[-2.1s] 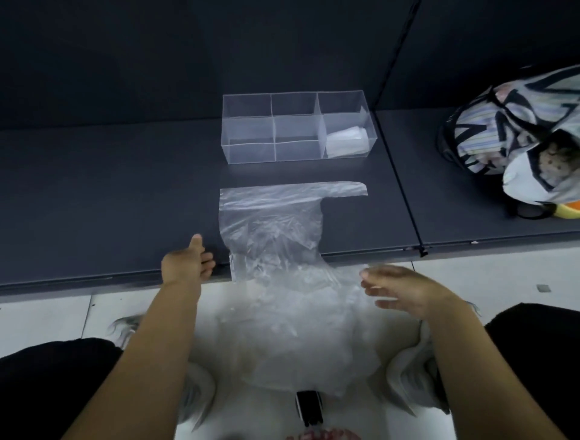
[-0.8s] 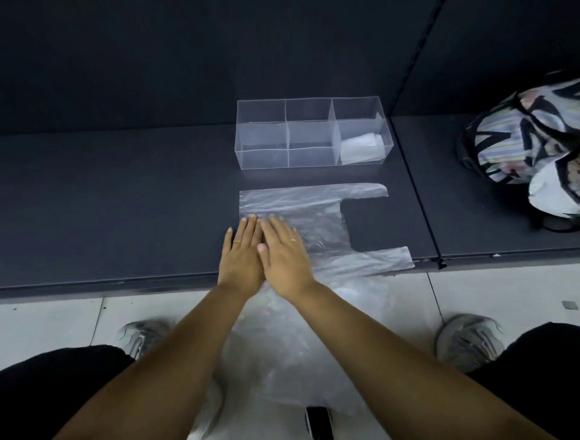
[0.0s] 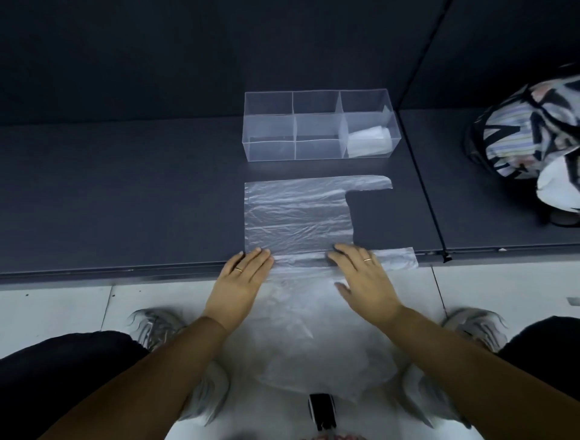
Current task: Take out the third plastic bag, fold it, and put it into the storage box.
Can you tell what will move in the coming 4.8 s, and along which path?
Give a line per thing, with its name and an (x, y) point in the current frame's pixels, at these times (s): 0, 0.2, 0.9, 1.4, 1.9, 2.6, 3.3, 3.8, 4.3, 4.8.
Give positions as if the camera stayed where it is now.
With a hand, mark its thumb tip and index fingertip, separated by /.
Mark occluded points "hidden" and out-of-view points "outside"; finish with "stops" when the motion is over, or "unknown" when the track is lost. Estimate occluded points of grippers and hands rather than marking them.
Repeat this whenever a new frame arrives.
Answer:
translucent plastic bag: (302, 225) (302, 219) (303, 206) (306, 207) (308, 209) (309, 209) (317, 217) (316, 217) (321, 215) (322, 216)
left hand: (254, 278)/(269, 260) (250, 269)/(261, 264) (253, 195)/(246, 201) (265, 208)/(259, 187) (282, 221)/(261, 193) (311, 234)/(303, 209) (275, 224)/(276, 227) (268, 219)/(264, 208) (316, 242)/(299, 210) (317, 242)/(300, 212)
right hand: (339, 288)/(334, 259) (372, 265)/(371, 265) (377, 178)/(383, 188) (338, 186)/(335, 171) (347, 194)/(362, 172) (354, 223)/(354, 229) (347, 218)/(349, 220) (344, 205)/(347, 208) (330, 230)/(338, 201) (383, 199)/(386, 196)

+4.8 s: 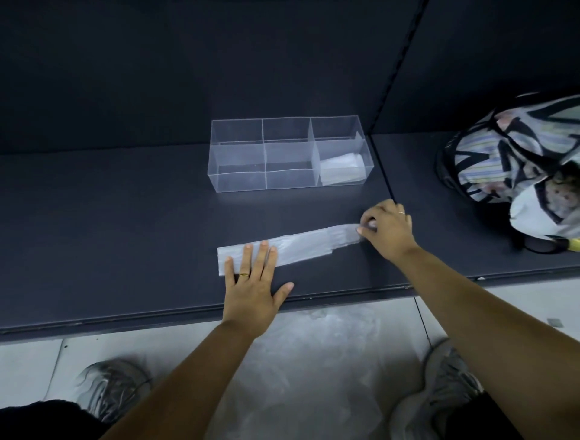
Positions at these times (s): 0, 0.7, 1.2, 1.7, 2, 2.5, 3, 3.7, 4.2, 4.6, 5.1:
translucent plastic bag: (297, 247) (287, 269) (282, 262) (279, 264) (279, 262) (286, 263) (286, 261) (280, 258) (299, 270) (332, 182) (337, 167)
left hand: (289, 281)/(272, 247) (346, 284)/(343, 257) (273, 247)/(284, 244) (248, 238)/(254, 234) (305, 296)/(303, 274) (279, 250)/(284, 255) (286, 272)/(272, 241) (290, 275)/(250, 242) (302, 253)/(274, 228) (299, 182)/(298, 175) (305, 198)/(293, 163)
right hand: (359, 228)/(362, 225) (349, 275)/(351, 280) (308, 271)/(306, 265) (307, 270)/(312, 268) (306, 277)/(310, 275) (297, 269)/(299, 268) (298, 264)/(296, 264) (287, 258)/(299, 262) (301, 258)/(302, 239) (344, 178)/(347, 185) (348, 161)/(360, 156)

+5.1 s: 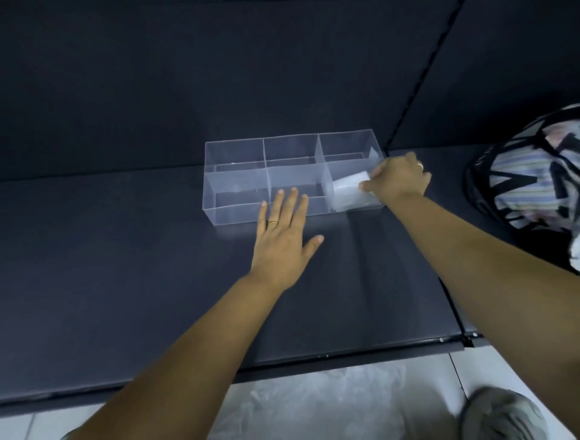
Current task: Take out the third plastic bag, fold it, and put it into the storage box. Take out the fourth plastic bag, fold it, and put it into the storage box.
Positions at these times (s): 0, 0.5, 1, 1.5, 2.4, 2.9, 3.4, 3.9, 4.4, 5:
translucent plastic bag: hidden hidden (300, 400) (326, 353) (309, 389) (325, 389) (314, 407) (267, 342) (262, 308) (269, 283)
left hand: (318, 231)/(303, 191) (267, 362)/(247, 313) (242, 324)/(282, 329) (224, 308)/(218, 305) (240, 319)/(252, 331) (198, 307)/(207, 319) (347, 337)/(326, 266) (254, 251)/(258, 271) (191, 238)/(190, 249) (209, 290)/(220, 298)
right hand: (365, 184)/(378, 177) outside/(287, 433) (338, 324)/(361, 357) (375, 297)/(375, 302) (373, 429)/(378, 308) (414, 301)/(422, 321) (359, 319)/(360, 308) (378, 347)/(353, 303) (380, 251)/(391, 257) (344, 333)/(349, 316)

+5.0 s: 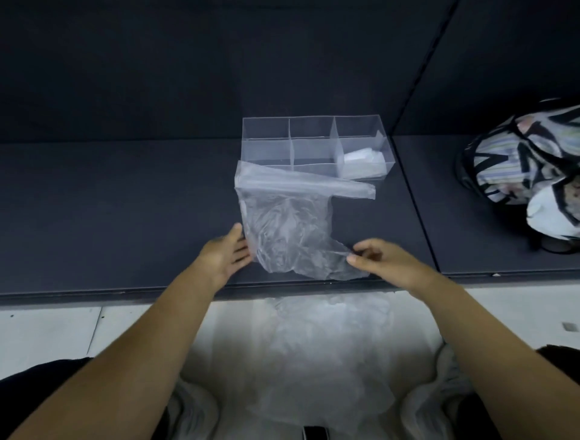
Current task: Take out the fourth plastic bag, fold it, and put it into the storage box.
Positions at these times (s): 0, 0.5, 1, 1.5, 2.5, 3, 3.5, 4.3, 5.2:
translucent plastic bag: (290, 220) (302, 229) (302, 234) (309, 237) (311, 234) (300, 247) (285, 254) (258, 261) (265, 253)
left hand: (244, 225)/(249, 237) (251, 243)/(251, 247) (260, 264)/(264, 268) (256, 262)/(259, 272) (276, 270)/(272, 266) (246, 305)/(247, 301) (238, 286)/(241, 283) (190, 277)/(201, 274) (207, 228)/(204, 240)
right hand: (345, 256)/(349, 251) (403, 255)/(403, 249) (396, 242)/(393, 247) (406, 254)/(419, 232) (294, 270)/(294, 269) (305, 261)/(315, 275) (270, 204)/(233, 197) (228, 212)/(234, 192) (345, 223)/(358, 223)

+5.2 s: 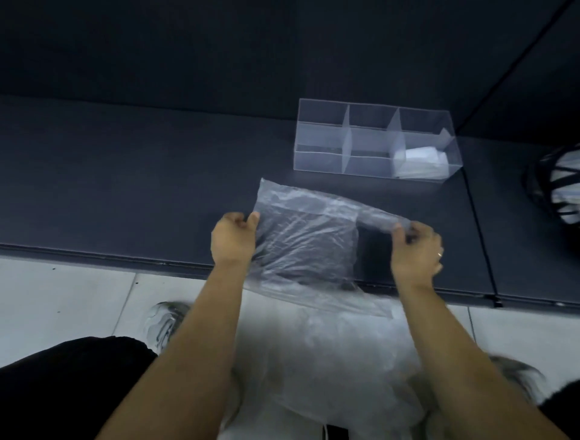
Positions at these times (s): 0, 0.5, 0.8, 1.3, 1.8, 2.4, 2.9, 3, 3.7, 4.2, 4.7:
translucent plastic bag: (308, 245) (311, 236) (315, 227) (319, 233) (336, 242) (341, 241) (344, 247) (353, 239) (347, 237) (354, 238) (344, 243)
left hand: (253, 211)/(246, 222) (259, 188)/(261, 198) (262, 186)/(263, 200) (271, 261)/(264, 269) (284, 276)/(283, 288) (280, 293)/(286, 300) (302, 243)/(299, 219) (314, 233)/(302, 205) (322, 232)/(309, 196) (334, 259)/(324, 232) (296, 280)/(304, 247)
right hand: (399, 225)/(411, 226) (416, 198)/(410, 208) (447, 203)/(445, 220) (437, 251)/(413, 269) (443, 266)/(438, 260) (455, 272)/(451, 260) (371, 249)/(376, 226) (324, 244)/(326, 220) (355, 212)/(372, 187) (385, 253)/(405, 228) (433, 302)/(445, 261)

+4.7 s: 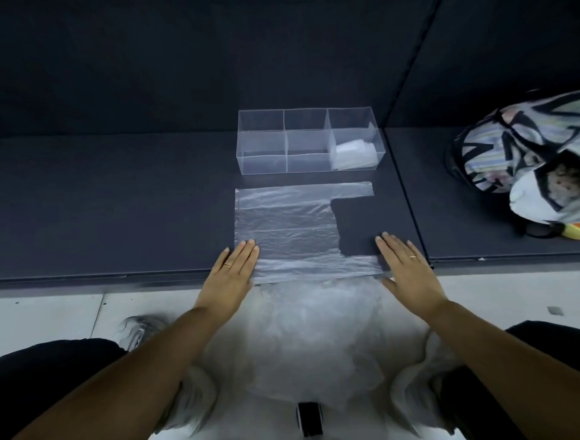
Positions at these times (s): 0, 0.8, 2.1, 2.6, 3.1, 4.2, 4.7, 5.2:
translucent plastic bag: (292, 233) (298, 220) (291, 215) (283, 215) (283, 214) (306, 229) (312, 227) (314, 228)
left hand: (253, 272)/(255, 241) (247, 215)/(250, 226) (269, 229)/(252, 202) (271, 238)/(252, 201) (287, 251)/(276, 218) (253, 231)/(254, 233) (274, 237)/(272, 221) (287, 252)/(273, 225)
right hand: (376, 274)/(382, 236) (385, 203)/(383, 206) (363, 189)/(364, 190) (292, 216)/(302, 191) (325, 237)/(324, 233) (346, 222)/(348, 223) (356, 226)/(352, 218) (325, 238)/(336, 211)

